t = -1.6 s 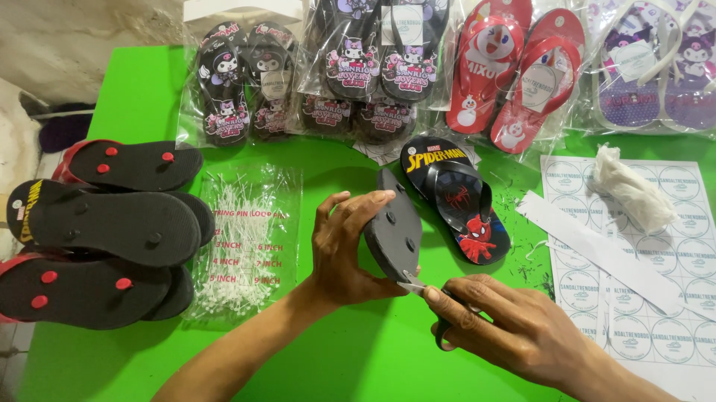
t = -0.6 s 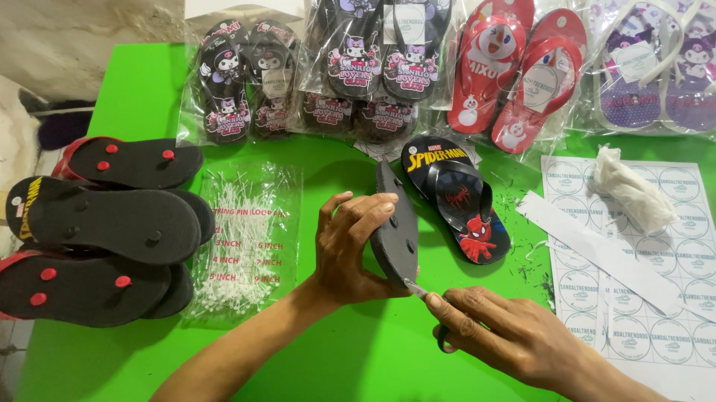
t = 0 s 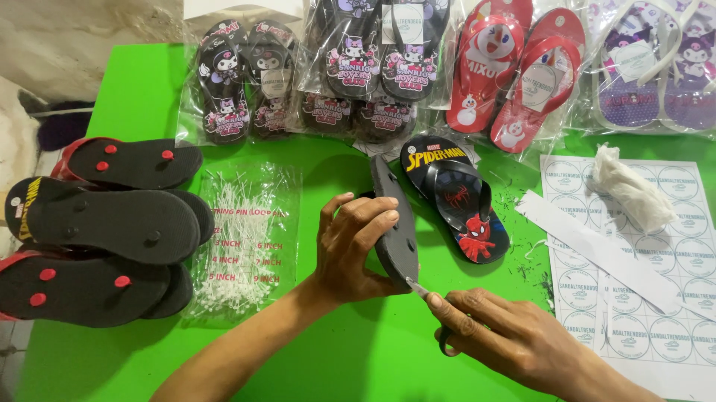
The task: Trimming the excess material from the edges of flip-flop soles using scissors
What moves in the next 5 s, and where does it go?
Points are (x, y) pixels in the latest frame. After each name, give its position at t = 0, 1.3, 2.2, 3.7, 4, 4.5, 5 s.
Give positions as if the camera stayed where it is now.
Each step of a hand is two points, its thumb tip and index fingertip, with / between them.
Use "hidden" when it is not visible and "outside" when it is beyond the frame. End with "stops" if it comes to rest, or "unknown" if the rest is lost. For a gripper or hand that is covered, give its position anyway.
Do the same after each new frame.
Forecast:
left hand: (418, 274)/(393, 219) (424, 275)/(405, 228) (425, 281)/(412, 233) (426, 284)/(419, 234) (425, 284)/(419, 236) (426, 279)/(420, 237) (422, 279)/(426, 241)

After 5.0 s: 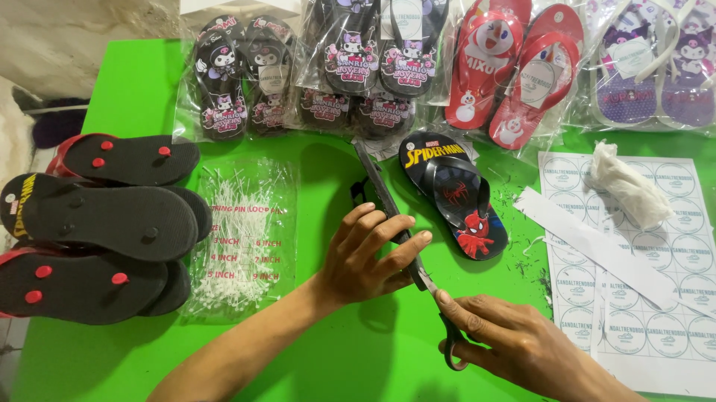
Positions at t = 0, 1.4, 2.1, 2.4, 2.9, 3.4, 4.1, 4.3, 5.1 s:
black Spider-Man flip-flop: (390, 213) (390, 204) (394, 198) (385, 205) (378, 204) (380, 207) (383, 209) (384, 209) (388, 217)
black-handled scissors: (444, 309) (452, 303) (459, 297) (457, 298) (451, 297) stops
left hand: (422, 275)/(425, 237) (423, 263)/(430, 226) (393, 207)/(365, 173) (384, 219)/(359, 180) (380, 224)/(343, 148) (388, 235)/(342, 147) (394, 240)/(349, 151) (396, 240)/(349, 152) (399, 247)/(357, 158)
right hand: (449, 346)/(438, 298) (463, 338)/(442, 286) (470, 325)/(450, 281) (466, 328)/(448, 285) (458, 326)/(443, 284) (460, 318)/(443, 284) (452, 318)/(443, 280) (456, 317)/(447, 278) (453, 320)/(443, 284)

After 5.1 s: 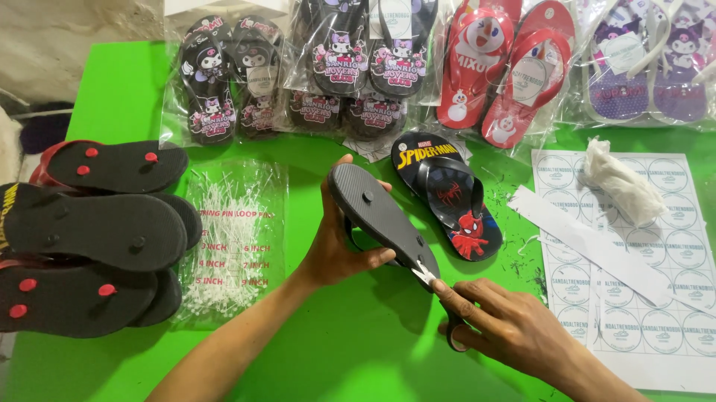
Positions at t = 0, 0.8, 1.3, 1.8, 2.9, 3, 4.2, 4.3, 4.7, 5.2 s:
black Spider-Man flip-flop: (380, 221) (380, 220) (379, 219) (380, 220) (381, 219) (380, 219) (388, 235) (388, 235) (392, 239) (392, 239)
black-handled scissors: (444, 299) (441, 293) (436, 287) (433, 283) (427, 275) (426, 275) (424, 282) (426, 283) stops
left hand: (392, 252)/(347, 162) (389, 249)/(347, 161) (389, 249)/(349, 160) (390, 248)/(350, 161) (389, 249)/(352, 161) (390, 249)/(352, 162) (404, 267)/(368, 181) (404, 269)/(369, 182) (414, 276)/(374, 187) (416, 279)/(374, 187)
right hand: (448, 324)/(437, 288) (448, 321)/(434, 280) (441, 316)/(429, 276) (436, 309)/(425, 270) (433, 304)/(421, 264) (434, 301)/(421, 265) (426, 312)/(418, 271) (430, 312)/(422, 271) (426, 316)/(423, 276) (428, 317)/(423, 277)

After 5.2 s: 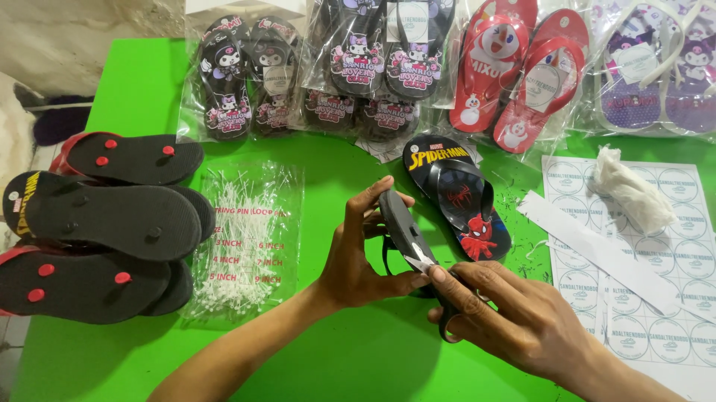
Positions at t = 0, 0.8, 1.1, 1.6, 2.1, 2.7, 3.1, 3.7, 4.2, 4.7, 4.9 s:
black-handled scissors: (439, 285) (437, 293) (435, 291) (437, 294) (437, 298) (440, 300) (442, 303) (443, 308) (451, 309) (455, 308) (459, 311)
left hand: (427, 277)/(389, 185) (418, 271)/(374, 187) (424, 277)/(380, 188) (423, 270)/(383, 191) (421, 272)/(376, 192) (422, 274)/(383, 197) (420, 276)/(385, 204) (419, 281)/(391, 211) (422, 263)/(405, 219) (424, 265)/(418, 226) (421, 259)/(418, 226)
right hand: (438, 314)/(435, 274) (441, 313)/(437, 282) (433, 317)/(435, 280) (432, 323)/(439, 284) (435, 317)/(436, 288) (433, 326)/(438, 289) (437, 329)/(440, 294) (436, 341)/(440, 298) (444, 337)/(446, 298) (453, 342)/(452, 299) (451, 340)/(453, 298)

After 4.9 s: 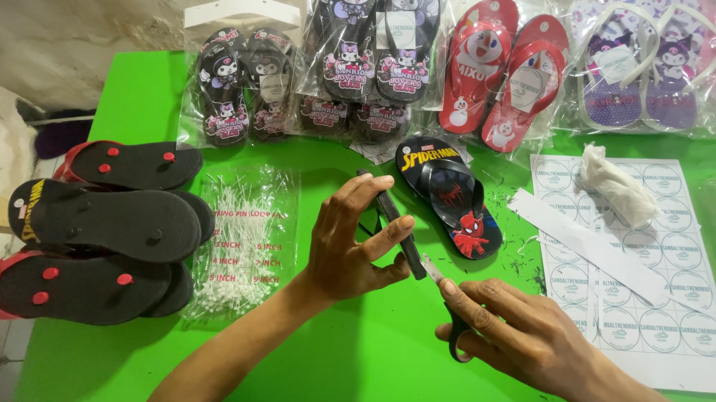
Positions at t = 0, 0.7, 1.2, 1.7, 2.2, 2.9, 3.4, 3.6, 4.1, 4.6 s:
black Spider-Man flip-flop: (399, 232) (397, 227) (390, 245) (384, 257) (382, 261) stops
black-handled scissors: (450, 300) (452, 314) (475, 292) (472, 286) (473, 297) (471, 293) (469, 290) (469, 290) (467, 288) (468, 281)
left hand: (413, 252)/(408, 219) (413, 256)/(395, 218) (402, 278)/(430, 217) (415, 299)/(404, 223) (404, 302)/(403, 228) (407, 295)/(404, 239) (407, 290)/(405, 241) (404, 287)/(405, 242) (404, 291)/(406, 245) (407, 289)/(411, 242)
right hand: (443, 330)/(444, 288) (442, 354)/(445, 302) (472, 328)/(468, 280) (480, 321)/(463, 271) (482, 329)/(461, 283) (481, 321)/(463, 279) (479, 319)/(464, 278) (477, 320)/(463, 275) (477, 316)/(460, 276) (483, 305)/(459, 268)

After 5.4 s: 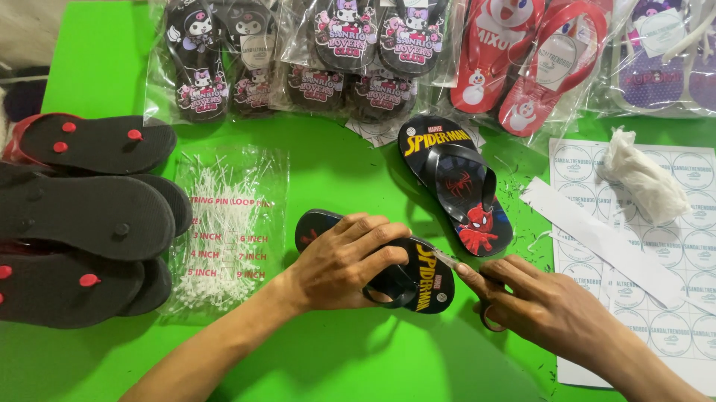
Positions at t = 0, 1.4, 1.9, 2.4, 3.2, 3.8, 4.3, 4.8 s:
black Spider-Man flip-flop: (379, 262) (380, 228) (378, 231) (379, 235) (379, 237) stops
black-handled scissors: (468, 278) (455, 270) (453, 272) (452, 271) (448, 272) (451, 275) (448, 271) (445, 269)
left hand: (403, 298)/(401, 257) (384, 237)/(362, 194) (386, 233)/(367, 201) (387, 234)/(371, 195) (389, 237)/(370, 195) (390, 239)/(372, 194) stops
right hand: (486, 303)/(462, 266) (459, 294)/(454, 259) (459, 299)/(451, 264) (459, 295)/(447, 261) (453, 300)/(443, 262) (461, 307)/(448, 266) (456, 303)/(443, 263) (453, 304)/(442, 261)

